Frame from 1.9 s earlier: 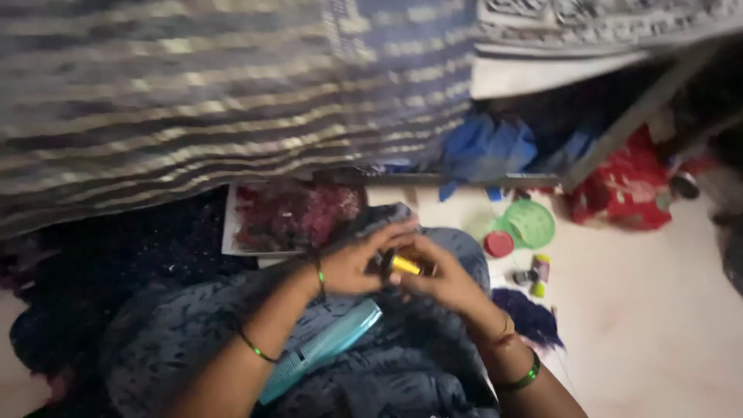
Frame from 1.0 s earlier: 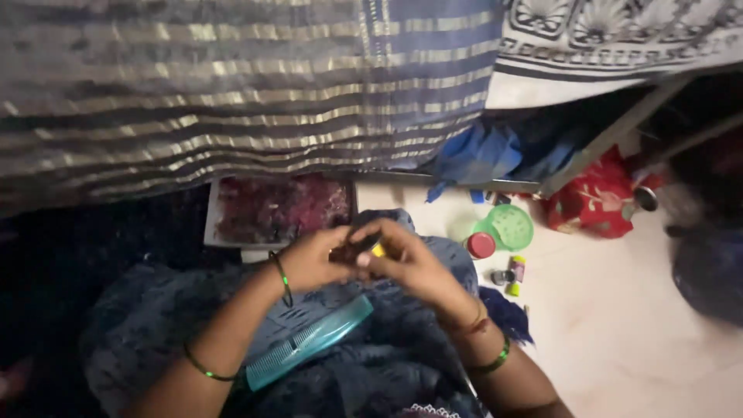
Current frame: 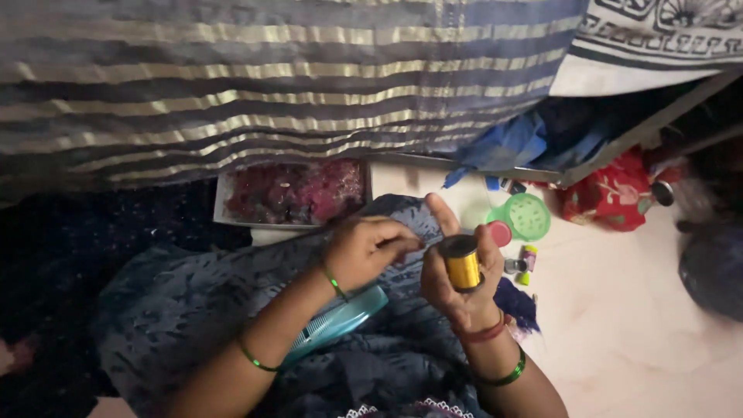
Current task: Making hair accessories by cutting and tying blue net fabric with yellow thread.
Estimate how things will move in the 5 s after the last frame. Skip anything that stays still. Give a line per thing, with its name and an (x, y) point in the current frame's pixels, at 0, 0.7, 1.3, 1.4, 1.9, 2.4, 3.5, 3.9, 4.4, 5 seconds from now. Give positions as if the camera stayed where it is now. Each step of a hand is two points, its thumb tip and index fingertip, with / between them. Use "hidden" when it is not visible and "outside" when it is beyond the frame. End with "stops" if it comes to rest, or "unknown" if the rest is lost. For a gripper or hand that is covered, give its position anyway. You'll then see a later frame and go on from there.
spool of golden yellow thread: (462, 264) (443, 207) (451, 212) (452, 207) (448, 216) (455, 271) (452, 184) (467, 214) (272, 337) (462, 194)
loop of yellow thread strands: hidden (347, 219) (357, 219) (358, 214) (340, 217) hidden (332, 229) (331, 225) (338, 227) (347, 230)
left hand: (410, 246)/(417, 240) (267, 240)/(269, 235) (273, 233)/(276, 234) (271, 229)/(275, 228) (281, 228)/(280, 224) (340, 204)/(352, 212) (269, 248)/(274, 250) (264, 228)/(269, 234) (302, 296)/(319, 289) (269, 243)/(271, 242)
right hand: (482, 228)/(424, 199) (436, 197)/(432, 201) (437, 212)/(447, 210) (437, 201)/(451, 200) (437, 219)/(448, 214) (442, 268)/(451, 258) (439, 176)/(440, 176) (459, 214)/(463, 205) (255, 357)/(252, 318) (454, 183)/(453, 181)

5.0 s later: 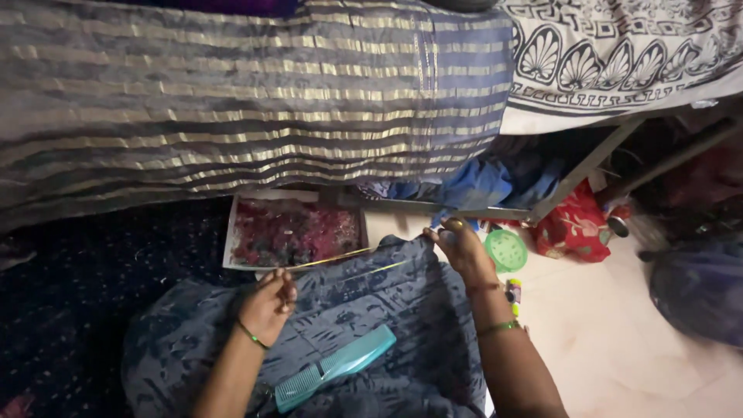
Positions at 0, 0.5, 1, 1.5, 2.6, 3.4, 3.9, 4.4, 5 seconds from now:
spool of golden yellow thread: (453, 226) (463, 247) (316, 323) (449, 239) (464, 244) (423, 202) (382, 278) (436, 208) (484, 212)
left hand: (280, 274)/(282, 273) (284, 280)/(289, 280) (325, 279)/(336, 273) (274, 274)/(278, 276) (278, 269)/(280, 272) (291, 275)/(298, 287) (280, 271)/(287, 272) (277, 271)/(284, 278) (281, 267)/(283, 269)
right hand: (445, 217)/(444, 216) (443, 256)/(450, 239) (306, 341)/(300, 312) (447, 232)/(444, 229) (460, 247)/(461, 240) (414, 211)/(411, 202) (374, 294)/(369, 270) (427, 214)/(423, 212) (464, 218)/(464, 217)

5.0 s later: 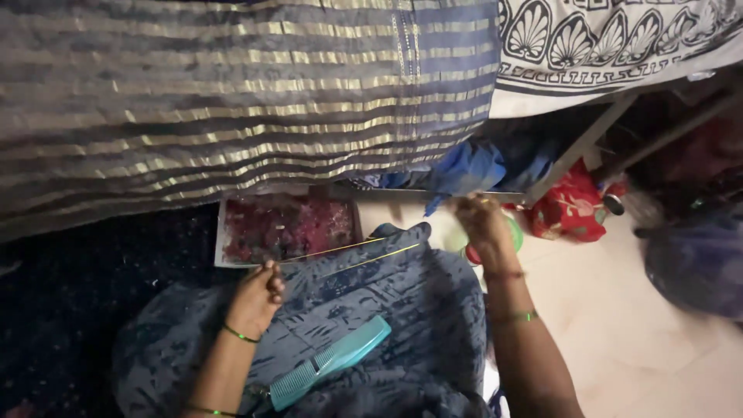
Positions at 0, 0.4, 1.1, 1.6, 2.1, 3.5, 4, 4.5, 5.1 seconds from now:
spool of golden yellow thread: (474, 201) (481, 244) (303, 357) (455, 237) (446, 207) (444, 242) (293, 300) (450, 249) (378, 209)
loop of yellow thread strands: (348, 254) (344, 255) (344, 256) (343, 256) (342, 256) (338, 260) (336, 261) (334, 263) (336, 292)
left hand: (271, 267)/(273, 269) (261, 265)/(266, 271) (305, 304)/(312, 303) (259, 273)/(261, 271) (261, 271)/(265, 276) (254, 276)/(259, 273) (300, 291)/(320, 297) (253, 276)/(258, 277) (281, 296)/(292, 304)
right hand: (454, 208)/(454, 206) (478, 241)/(474, 238) (284, 344)/(258, 333) (448, 229)/(448, 224) (436, 207)/(443, 196) (429, 252)/(432, 240) (295, 308)/(268, 285) (444, 244)/(441, 240) (374, 223)/(363, 201)

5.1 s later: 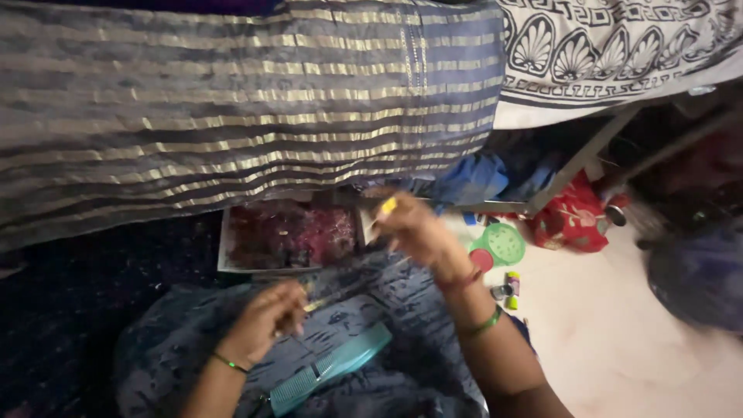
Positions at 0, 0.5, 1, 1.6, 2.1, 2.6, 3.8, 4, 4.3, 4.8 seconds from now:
spool of golden yellow thread: (388, 207) (405, 257) (425, 194) (321, 331) (550, 197) (536, 213) hidden hidden hidden hidden
loop of yellow thread strands: (342, 288) (338, 261) (343, 262) (341, 256) (353, 250) (372, 249) (372, 249) (372, 250) (367, 253) (365, 265)
left hand: (287, 290)/(298, 297) (273, 266)/(279, 268) (274, 268)/(282, 278) (275, 259)/(279, 260) (269, 258)/(266, 260) (258, 257)/(254, 257) (260, 254)/(263, 259) (263, 260)/(264, 264) (263, 267)/(263, 268) (294, 277)/(297, 278)
right hand: (383, 220)/(373, 198) (393, 271)/(390, 250) (411, 213)/(409, 197) (316, 344)/(299, 324) (538, 192)/(547, 185) (523, 218)/(529, 207) (553, 158)/(562, 137) (528, 192)/(532, 175) (543, 256)/(549, 245) (544, 314)/(549, 316)

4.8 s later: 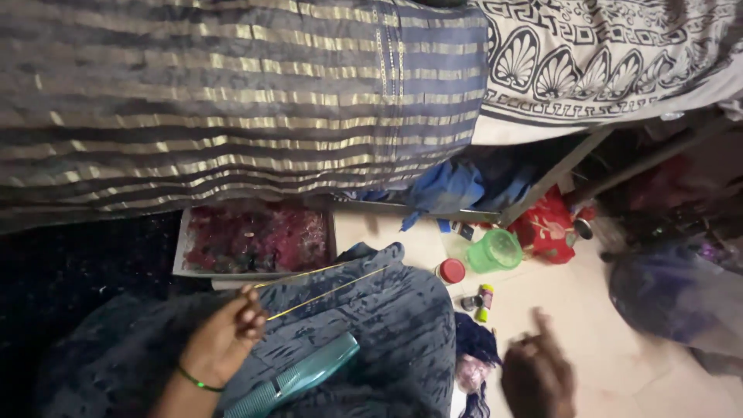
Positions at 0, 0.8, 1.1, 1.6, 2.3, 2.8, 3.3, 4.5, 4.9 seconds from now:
spool of golden yellow thread: hidden (415, 205) (429, 253) (272, 398) (430, 254) (281, 408) (429, 220) (433, 255) (243, 384)
loop of yellow thread strands: (323, 284) (307, 296) (314, 301) (322, 311) (314, 291) (313, 290) (313, 290) (312, 287) (303, 302)
left hand: (247, 296)/(251, 297) (243, 312)/(251, 325) (232, 321)/(239, 327) (248, 311)/(260, 313) (221, 308)/(229, 315) (259, 306)/(272, 313) (229, 307)/(239, 315) (225, 302)/(230, 301) (247, 300)/(257, 305)
right hand: (506, 340)/(510, 343) (406, 206)/(405, 198) (419, 249)/(419, 244) (262, 413)/(238, 366) (419, 251)/(420, 248) outside/(249, 393) (421, 225)/(418, 218) (432, 250)/(425, 244) (234, 398)/(220, 367)

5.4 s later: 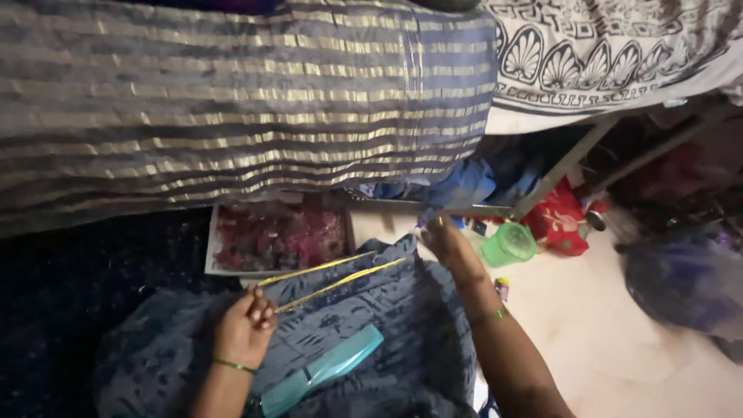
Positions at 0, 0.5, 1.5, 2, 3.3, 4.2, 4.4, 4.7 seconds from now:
spool of golden yellow thread: (439, 222) (290, 364) (307, 354) (437, 235) (329, 285) (292, 404) (357, 251) (436, 242)
loop of yellow thread strands: (334, 275) (338, 283) (354, 277) (335, 271) hidden (359, 315) (336, 304) (333, 284)
left hand: (254, 291)/(258, 298) (275, 281)/(290, 288) (284, 278)/(301, 282) (249, 289)/(256, 291) (306, 311)/(315, 303) (300, 313)/(317, 303) (291, 308)/(304, 319) (258, 295)/(266, 303)
right hand: (426, 225)/(421, 224) (294, 370)/(267, 343) (310, 368)/(280, 336) (437, 227)/(437, 228) (330, 302)/(299, 263) (288, 408)/(254, 378) (352, 263)/(335, 231) (425, 239)/(425, 231)

